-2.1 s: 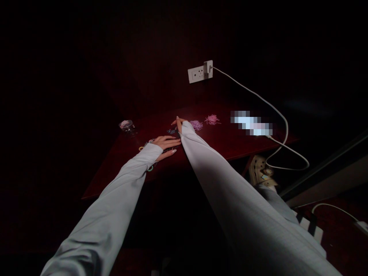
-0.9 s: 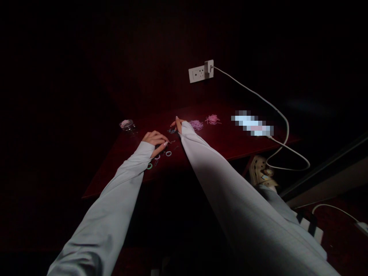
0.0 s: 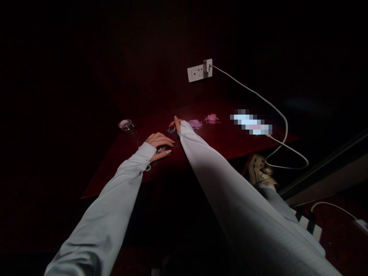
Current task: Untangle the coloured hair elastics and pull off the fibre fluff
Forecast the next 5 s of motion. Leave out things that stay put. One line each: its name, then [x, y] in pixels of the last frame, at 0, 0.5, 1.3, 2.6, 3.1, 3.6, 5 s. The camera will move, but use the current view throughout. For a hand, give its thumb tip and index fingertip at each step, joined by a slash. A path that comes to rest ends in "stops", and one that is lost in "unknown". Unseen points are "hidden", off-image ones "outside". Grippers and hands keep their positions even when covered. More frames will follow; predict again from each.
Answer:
left hand: [171, 150]/[174, 147] [169, 150]/[174, 147] [167, 142]/[172, 140] [164, 141]/[167, 140] [167, 141]/[168, 141] [168, 140]/[167, 142] [158, 130]/[157, 132]
right hand: [173, 113]/[169, 126] [172, 112]/[169, 127] [172, 113]/[168, 126] [172, 115]/[168, 127] [172, 116]/[168, 127] [171, 116]/[168, 128] [164, 125]/[166, 129]

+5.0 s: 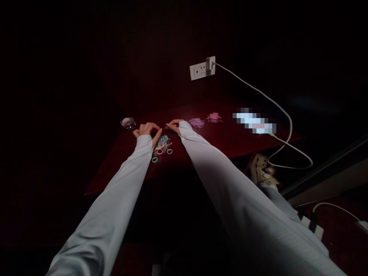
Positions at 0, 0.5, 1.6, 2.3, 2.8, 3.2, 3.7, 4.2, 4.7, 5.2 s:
left hand: [160, 129]/[159, 130] [159, 132]/[155, 138] [159, 136]/[155, 139] [157, 130]/[152, 138] [156, 130]/[153, 136] [156, 130]/[153, 136] [156, 129]/[153, 136] [149, 125]/[148, 133] [156, 127]/[154, 133] [158, 128]/[156, 132]
right hand: [166, 123]/[168, 127] [173, 127]/[175, 127] [170, 120]/[172, 130] [168, 121]/[169, 133] [165, 123]/[167, 134] [161, 128]/[164, 134] [157, 134]/[157, 136] unknown

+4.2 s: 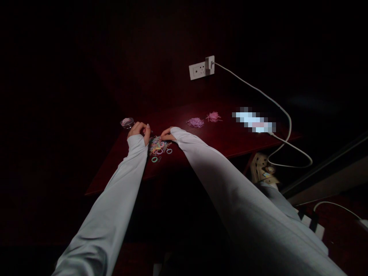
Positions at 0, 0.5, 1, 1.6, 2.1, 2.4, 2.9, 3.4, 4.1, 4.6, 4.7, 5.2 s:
small blue hair elastic: hidden [157, 131] [160, 130] [171, 128] [171, 128] [171, 128] [171, 128] hidden hidden hidden hidden hidden
small purple hair elastic: hidden hidden hidden hidden hidden hidden hidden [163, 131] [168, 122] hidden hidden hidden
left hand: [149, 125]/[147, 133] [156, 128]/[154, 133] [157, 128]/[156, 132] [157, 132]/[157, 133] [155, 136]/[157, 135] [157, 133]/[158, 134] [162, 135]/[161, 137] [158, 130]/[157, 132] [157, 129]/[157, 128] [161, 135]/[162, 134] [161, 134]/[162, 134] [161, 139]/[163, 137]

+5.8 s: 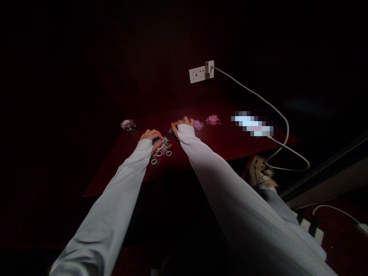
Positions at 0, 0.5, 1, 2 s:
left hand: [164, 139]/[163, 140] [159, 133]/[158, 135] stops
right hand: [172, 124]/[173, 127] [163, 129]/[165, 136] [157, 133]/[161, 137] [172, 130]/[174, 130]

